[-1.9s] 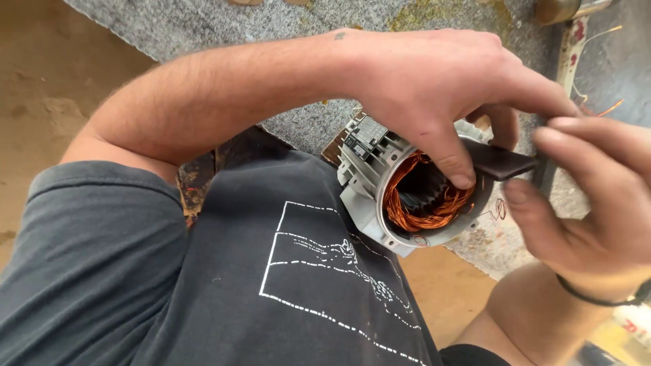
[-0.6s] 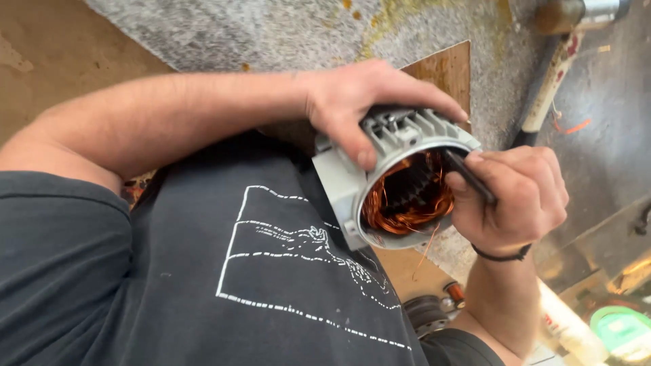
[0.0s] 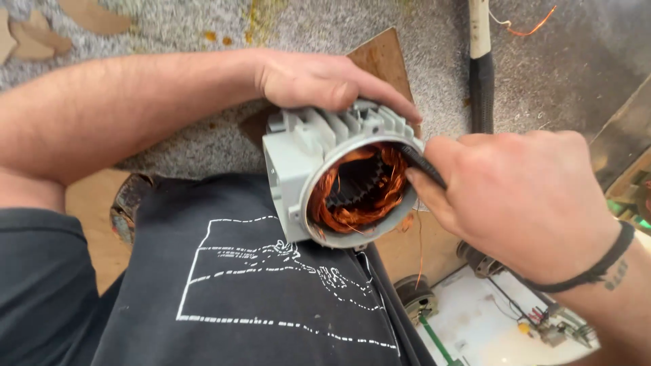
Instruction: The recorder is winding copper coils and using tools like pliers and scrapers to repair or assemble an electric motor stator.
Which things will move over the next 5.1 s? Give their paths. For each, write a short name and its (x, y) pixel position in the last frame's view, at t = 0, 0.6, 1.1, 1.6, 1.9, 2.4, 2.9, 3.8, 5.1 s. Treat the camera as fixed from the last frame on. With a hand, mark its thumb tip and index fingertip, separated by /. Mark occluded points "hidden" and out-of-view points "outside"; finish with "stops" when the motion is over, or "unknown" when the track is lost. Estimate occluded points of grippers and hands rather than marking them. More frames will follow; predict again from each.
grey motor stator with copper windings: (348, 178) (348, 178) (351, 178) (388, 187) (400, 195) (395, 195) (391, 192) (366, 202) (408, 188)
flat black scraper tool: (425, 167) (394, 162) (392, 163) (405, 154) hidden hidden hidden (418, 152) (500, 175)
left hand: (337, 129)/(412, 117) (371, 126)/(414, 121) (378, 127)/(418, 124) (361, 168)/(382, 145) (376, 208)/(393, 152) (393, 215)/(389, 148) (390, 208)/(379, 143) (369, 166)/(401, 146) (425, 163)/(426, 151)
right hand: (419, 184)/(465, 183) (449, 187)/(459, 176) (450, 192)/(463, 178) (451, 177)/(462, 169) (452, 172)/(466, 167) (467, 177)/(484, 174) (469, 170)/(491, 168) (436, 170)/(475, 168) (506, 197)/(548, 201)

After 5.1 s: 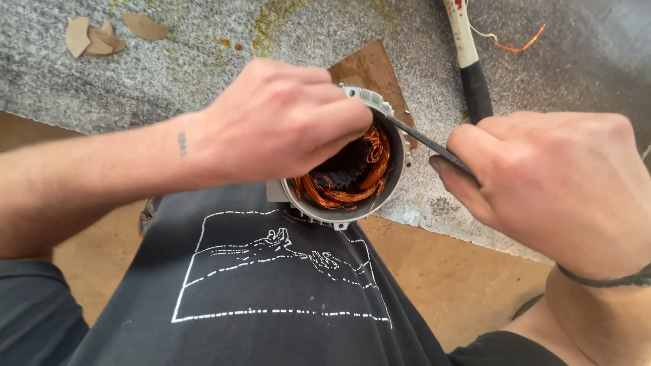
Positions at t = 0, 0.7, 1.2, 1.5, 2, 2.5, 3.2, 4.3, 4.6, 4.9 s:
grey motor stator with copper windings: (341, 161) (359, 132) (350, 121) (352, 116) (376, 162) (384, 186) (364, 195) (359, 164) (349, 149) (344, 156)
flat black scraper tool: (432, 145) (394, 131) (379, 129) (384, 129) (500, 119) (487, 159) (439, 213) (431, 199) (406, 173) (388, 164)
left hand: (353, 136)/(350, 123) (357, 163)/(369, 145) (358, 170)/(375, 145) (360, 168)/(375, 142) (317, 216)/(321, 132) (350, 194)/(369, 113) (378, 163)/(384, 158) (326, 168)/(357, 113) (314, 156)/(348, 108) (307, 166)/(350, 86)
right hand: (443, 167)/(481, 164) (417, 144)/(439, 142) (430, 148)/(433, 136) (432, 142)/(448, 137) (482, 142)/(489, 132) (483, 176)/(453, 156) (442, 226)/(412, 211) (422, 196)/(439, 188) (400, 186)/(440, 199) (400, 190)/(427, 188)

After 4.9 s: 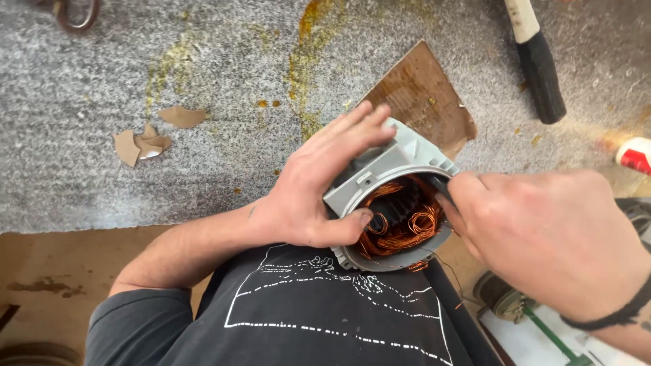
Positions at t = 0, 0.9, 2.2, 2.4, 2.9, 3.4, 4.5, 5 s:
grey motor stator with copper windings: (393, 203) (407, 214) (408, 227) (414, 227) (406, 225) (386, 194) hidden hidden
flat black scraper tool: (440, 187) hidden (409, 197) (417, 192) (431, 192) (417, 162) (464, 137) (442, 158)
left hand: (359, 214)/(387, 133) (366, 224)/(403, 140) (374, 231)/(400, 152) (373, 217)/(386, 192) (371, 201)/(392, 185) (358, 164)/(348, 167) unknown
right hand: (457, 213)/(487, 209) (477, 221)/(488, 214) (470, 214)/(471, 203) (472, 212)/(470, 204) (467, 208)/(486, 216) (460, 182)/(482, 189) (449, 153)/(458, 147) (432, 171)/(467, 174)

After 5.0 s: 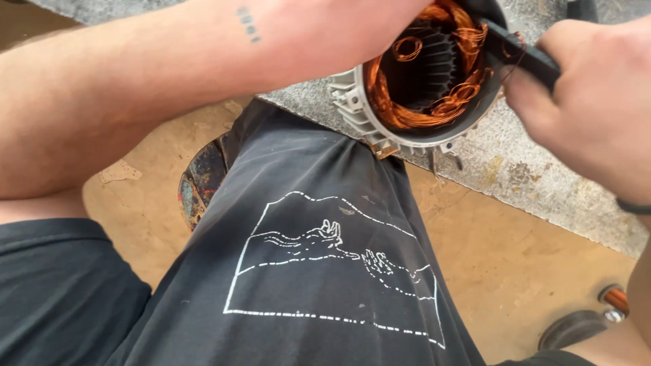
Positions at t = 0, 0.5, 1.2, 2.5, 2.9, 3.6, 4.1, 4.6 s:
grey motor stator with copper windings: hidden hidden (449, 39) (475, 75) (458, 80) (454, 84) (494, 72) (513, 118)
flat black scraper tool: (521, 55) (499, 30) hidden hidden hidden (486, 67) hidden hidden
right hand: (505, 69)/(541, 79) (483, 49)/(525, 27) (501, 39)/(531, 39) (551, 94)/(572, 79) (548, 96)/(549, 73) (532, 92)/(565, 83) (538, 79)/(563, 77) (527, 108)/(554, 114)

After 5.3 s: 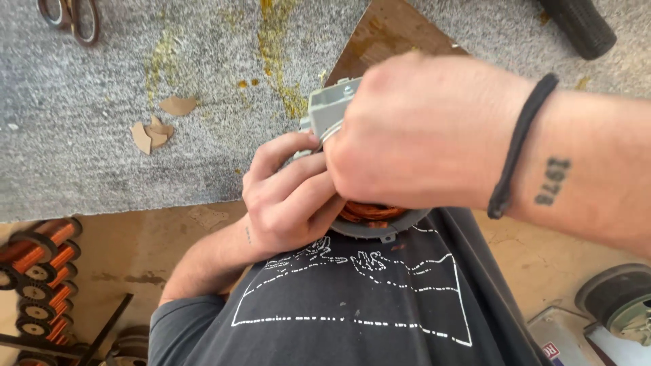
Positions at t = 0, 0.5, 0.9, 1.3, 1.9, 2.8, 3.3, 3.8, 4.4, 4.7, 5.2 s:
grey motor stator with copper windings: (368, 173) (349, 160) (338, 159) (342, 150) (357, 162) (357, 173) (357, 192) (364, 190) (379, 170) (373, 182) (371, 184)
flat black scraper tool: hidden hidden hidden hidden hidden (536, 137) (545, 94) (525, 85) (524, 80) (517, 84) (521, 73)
left hand: (343, 177)/(344, 166) (331, 180)/(333, 181) (329, 180)/(327, 182) (331, 180)/(330, 179) (324, 179)/(336, 172) (312, 150)/(330, 137) (321, 175)/(322, 167) (381, 153)/(375, 144) (373, 127)/(383, 92) (382, 139)/(384, 119) (386, 135)/(389, 117)
right hand: (384, 165)/(405, 152) (378, 154)/(399, 141) (378, 161)/(393, 145) (367, 162)/(381, 148) (401, 136)/(418, 135) (551, 140)/(552, 139) (555, 88)/(553, 99) (530, 83)/(536, 89) (526, 80)/(534, 90) (519, 83)/(531, 91) (527, 76)/(540, 86)

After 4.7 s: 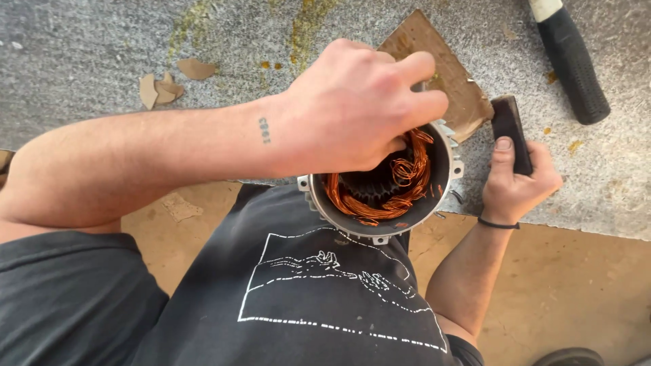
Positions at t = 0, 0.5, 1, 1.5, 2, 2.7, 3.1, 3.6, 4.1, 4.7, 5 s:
grey motor stator with copper windings: (379, 171) (378, 171) (371, 178) (376, 180) (377, 179) (376, 174) (371, 170) (371, 165) (362, 163) stops
flat black scraper tool: (511, 134) (520, 125) (505, 122) (503, 152) stops
left hand: (400, 133)/(412, 111) (406, 129)/(421, 108) (396, 168)/(432, 103) (310, 200)/(339, 187) (321, 176)/(345, 169) (311, 190)/(321, 189) (301, 201)/(314, 189) (314, 208)/(324, 200) (301, 185)/(311, 178) (299, 99)/(309, 103) (307, 133)/(329, 128)
right hand: (506, 139)/(511, 151) (516, 134)/(521, 148) (500, 131)/(512, 144) (426, 275)/(435, 271) (339, 248)/(359, 211) (359, 234)/(356, 212) (349, 245)/(359, 229) (350, 227)/(363, 221) (347, 221)/(359, 216) (350, 221)/(362, 217) (352, 224)/(363, 219)

